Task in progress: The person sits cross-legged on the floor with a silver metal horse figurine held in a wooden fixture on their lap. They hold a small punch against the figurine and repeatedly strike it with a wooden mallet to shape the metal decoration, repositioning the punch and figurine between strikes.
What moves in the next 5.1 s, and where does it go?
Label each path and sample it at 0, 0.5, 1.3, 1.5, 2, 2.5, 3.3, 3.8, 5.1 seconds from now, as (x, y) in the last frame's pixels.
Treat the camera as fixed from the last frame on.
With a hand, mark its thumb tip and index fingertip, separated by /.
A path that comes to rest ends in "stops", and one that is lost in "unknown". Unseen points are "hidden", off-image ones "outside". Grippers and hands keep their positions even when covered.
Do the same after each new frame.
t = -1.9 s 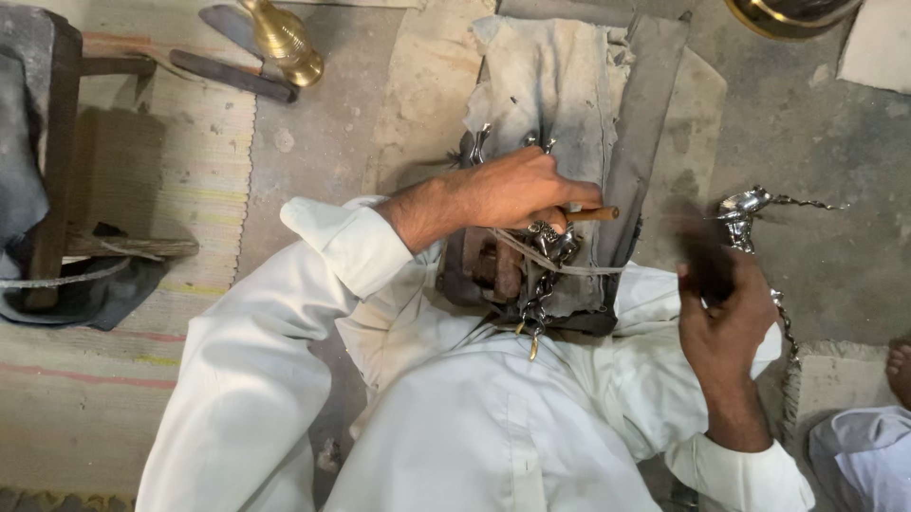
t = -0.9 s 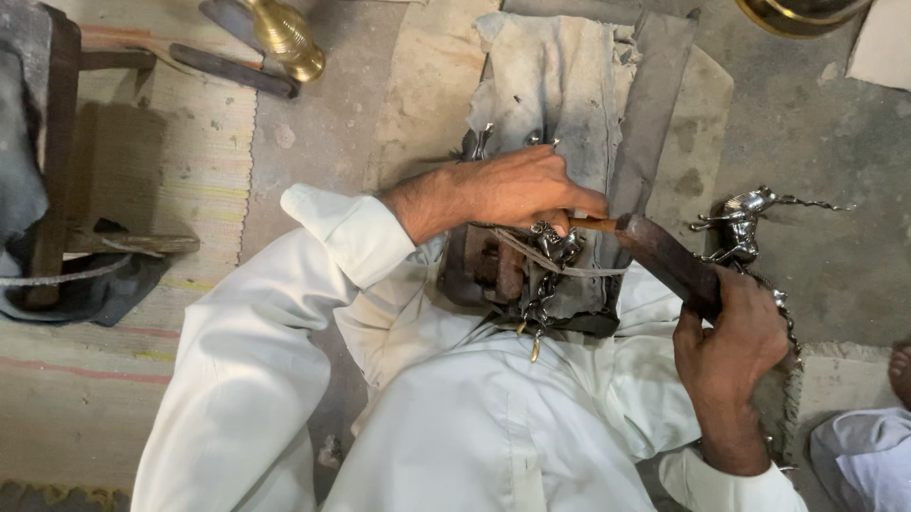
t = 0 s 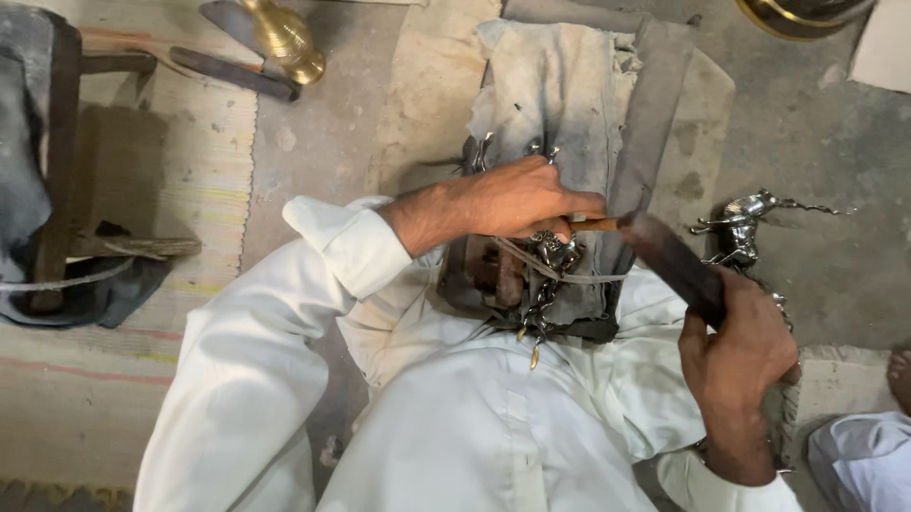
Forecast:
small brown punch: (589, 225) (592, 230) (584, 203) (581, 207) (577, 200) (582, 200) (587, 202) (582, 188) (588, 193)
dark wooden mallet stick: (696, 286) (721, 296) (638, 303) (653, 283) (690, 236) (722, 226) (705, 248) (689, 239) (711, 220)
left hand: (571, 239)/(603, 213) (569, 243)/(600, 221) (575, 228)/(594, 190) (570, 228)/(586, 197) (565, 219)/(574, 192) (570, 220)/(585, 190) (572, 225)/(595, 193) (576, 212)/(582, 177) (572, 216)/(586, 187)
right hand: (699, 309)/(716, 277) (694, 303)/(730, 289) (606, 326)/(615, 302) (620, 308)/(630, 284) (688, 251)/(699, 221) (691, 234)/(722, 217) (704, 270)/(717, 240) (668, 257)/(693, 244) (699, 235)/(719, 219)

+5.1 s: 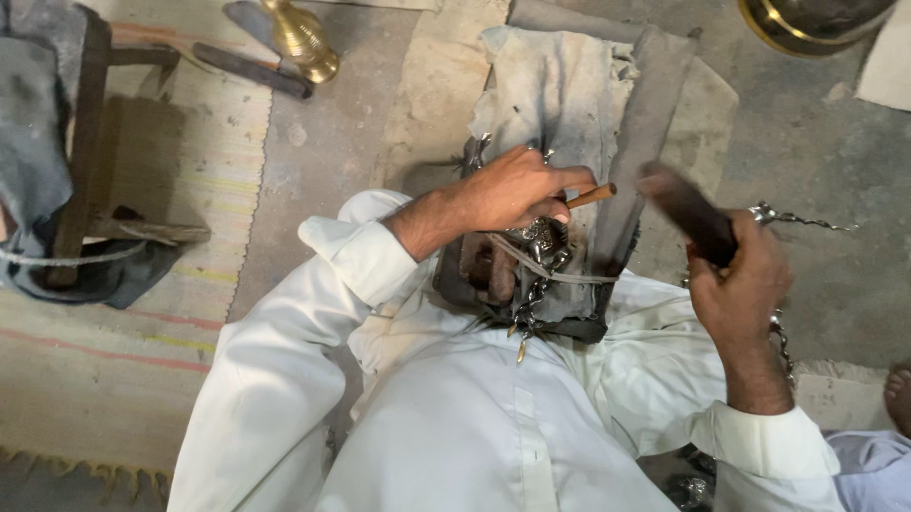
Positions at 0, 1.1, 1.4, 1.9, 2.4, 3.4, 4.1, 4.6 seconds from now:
small brown punch: (585, 198) (589, 205) (580, 161) (580, 186) stops
dark wooden mallet stick: (707, 230) (708, 247) (682, 260) (734, 204) (713, 218) (735, 196) (745, 214) (745, 216)
left hand: (569, 219)/(584, 192) (570, 225)/(601, 193) (573, 188)/(590, 148) (567, 210)/(579, 177) (570, 211)/(586, 179) stops
right hand: (695, 244)/(715, 229) (697, 257)/(721, 236) (672, 286)/(683, 258) (686, 222)/(716, 203) (705, 236)/(721, 220) (716, 221)/(736, 204) (741, 236)/(750, 204) (743, 244)/(749, 205)

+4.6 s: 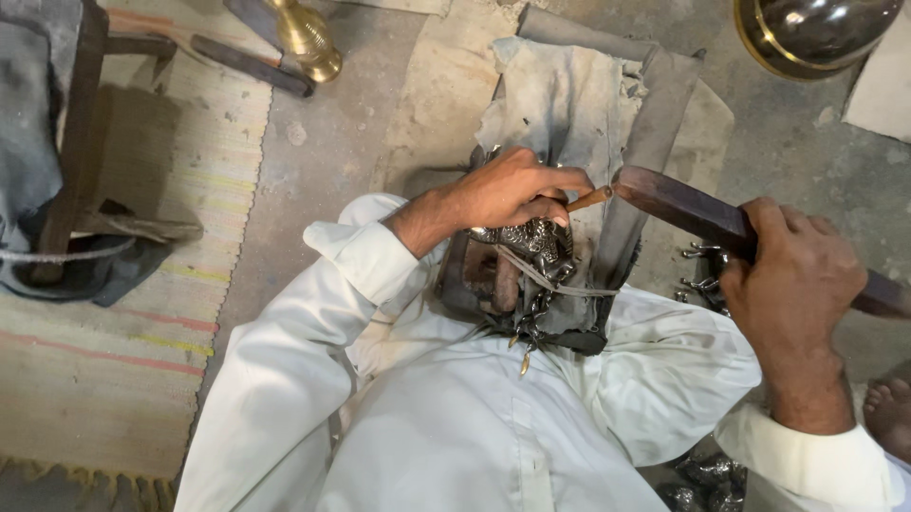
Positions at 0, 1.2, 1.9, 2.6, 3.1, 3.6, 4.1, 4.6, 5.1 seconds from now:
small brown punch: (584, 201) (548, 155) (581, 178) (586, 181) (577, 163) (577, 175) (579, 177) (582, 178) (574, 168)
dark wooden mallet stick: (743, 235) (678, 270) (692, 204) (719, 194) (712, 224) (715, 172) (719, 188) (724, 171) (731, 203)
left hand: (567, 224)/(589, 194) (551, 187)/(551, 154) (570, 206)/(585, 166) (574, 206)/(588, 173) (573, 195)/(579, 156) (571, 205)/(579, 167) (571, 208)/(578, 170) (574, 207)/(583, 172) (572, 196)/(574, 158)
right hand: (740, 262)/(747, 224) (646, 287)/(658, 260) (678, 224)/(696, 200) (701, 220)/(726, 202) (696, 235)/(701, 207) (689, 196)/(714, 170) (709, 204)/(712, 174) (702, 203)/(729, 185) (714, 214)/(704, 187)

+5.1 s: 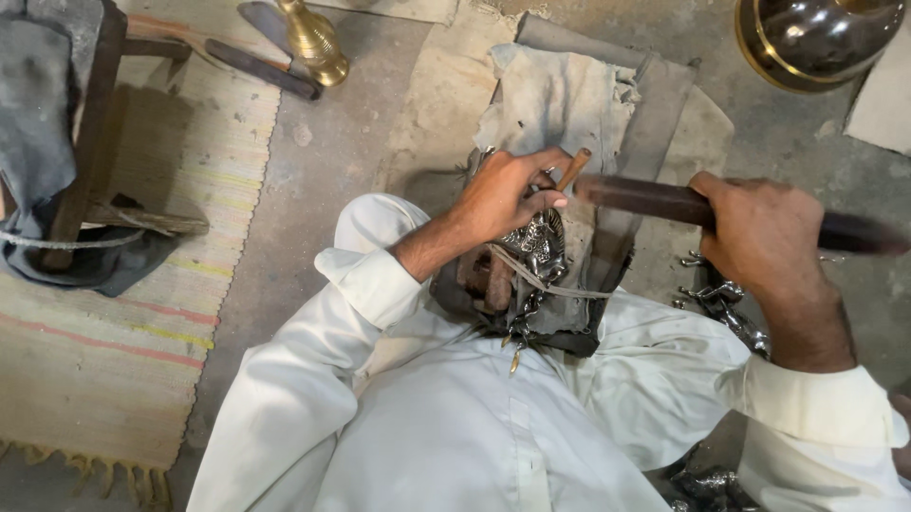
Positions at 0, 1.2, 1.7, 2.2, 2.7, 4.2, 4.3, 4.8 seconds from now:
small brown punch: (571, 174) (576, 191) (577, 191) (574, 183) (580, 209) (583, 208) (580, 198) (579, 196)
dark wooden mallet stick: (729, 212) (708, 200) (709, 204) (727, 213) (706, 200) (707, 226) (765, 199) (713, 239)
left hand: (568, 200)/(571, 163) (573, 216)/(577, 182) (570, 218)/(576, 182) (570, 211)/(572, 175) (572, 232)/(574, 200) (571, 228)/(582, 198) (575, 222)/(582, 188) (570, 219)/(577, 186)
right hand: (712, 223)/(702, 196) (695, 213)/(707, 197) (698, 217)/(707, 199) (711, 227)/(714, 205) (672, 217)/(701, 210) (699, 242)/(717, 228) (706, 221)/(731, 210) (702, 256)/(707, 225)

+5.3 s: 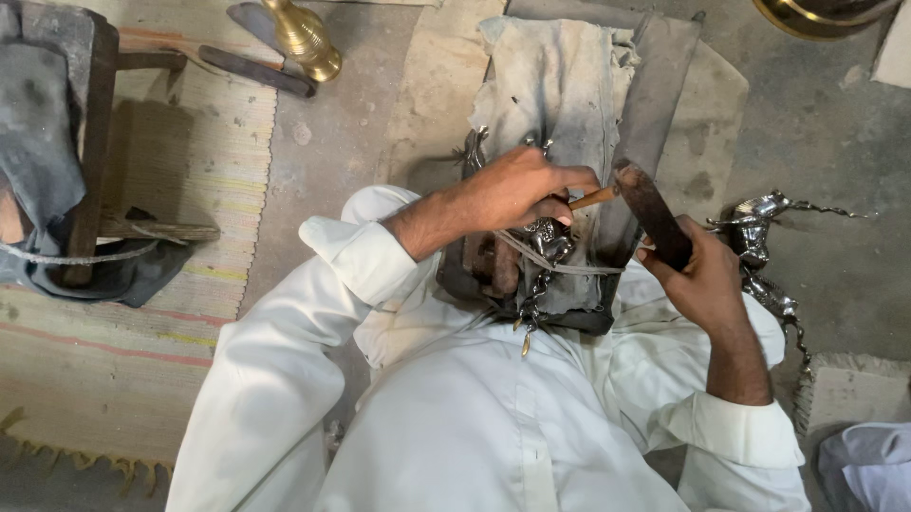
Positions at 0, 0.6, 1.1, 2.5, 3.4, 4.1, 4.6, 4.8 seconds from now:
small brown punch: (588, 201) (592, 205) (592, 205) (591, 217) (591, 222) (596, 214) (588, 218) (590, 221)
dark wooden mallet stick: (670, 239) (681, 244) (698, 247) (684, 280) (709, 283) (735, 282) (632, 296) (631, 292)
left hand: (575, 222)/(591, 190) (574, 219)/(596, 193) (571, 223)/(596, 194) (567, 232)/(603, 208) (566, 236)/(595, 214) (571, 231)/(601, 207) (566, 235)/(593, 209) (567, 233)/(594, 212)
right hand: (642, 257)/(660, 241) (677, 256)/(692, 235) (681, 255)/(698, 245) (650, 279)/(681, 267) (670, 280)/(708, 265) (688, 281)/(718, 276) (600, 310)/(619, 292) (603, 299)/(633, 281)

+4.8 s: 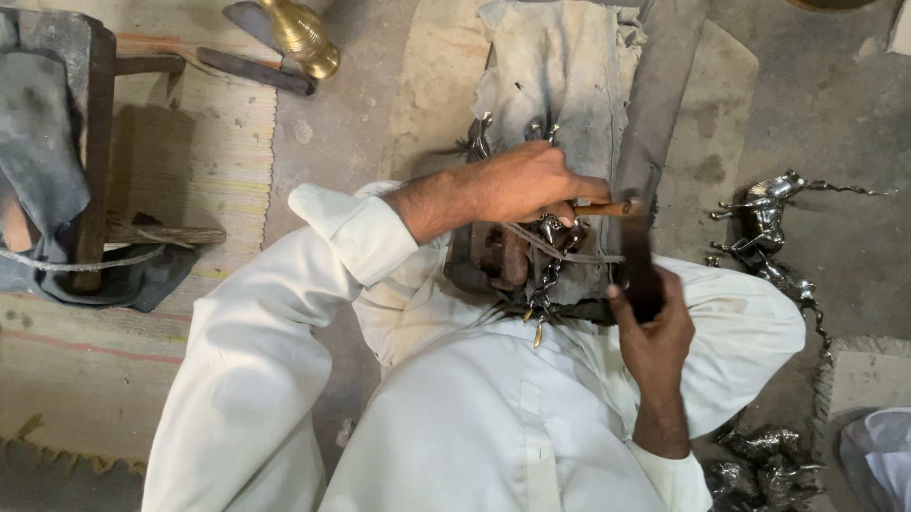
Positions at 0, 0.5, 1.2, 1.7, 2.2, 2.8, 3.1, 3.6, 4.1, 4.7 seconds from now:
small brown punch: (598, 209) (600, 210) (599, 214) (605, 199) (593, 216) (597, 218) (595, 218) (597, 215) (580, 145) (539, 151)
dark wooden mallet stick: (642, 280) (681, 279) (678, 285) (666, 287) (656, 283) (666, 286) (687, 285) (741, 285) (647, 277) (663, 256)
left hand: (575, 222)/(602, 200) (575, 224)/(606, 201) (578, 226)/(601, 206) (586, 219)/(600, 190) (570, 223)/(590, 207) (572, 222)/(595, 207) (569, 225)/(598, 209) (571, 223)/(598, 202) (574, 179)/(582, 132) (556, 171)/(530, 147)
right hand: (614, 289)/(644, 269) (648, 285)/(683, 265) (659, 301)/(682, 278) (639, 299)/(662, 278) (635, 290)/(666, 265) (647, 307)/(672, 274) (662, 289)/(693, 275) (684, 285)/(732, 271) (616, 294)/(628, 274) (632, 278)/(643, 252)

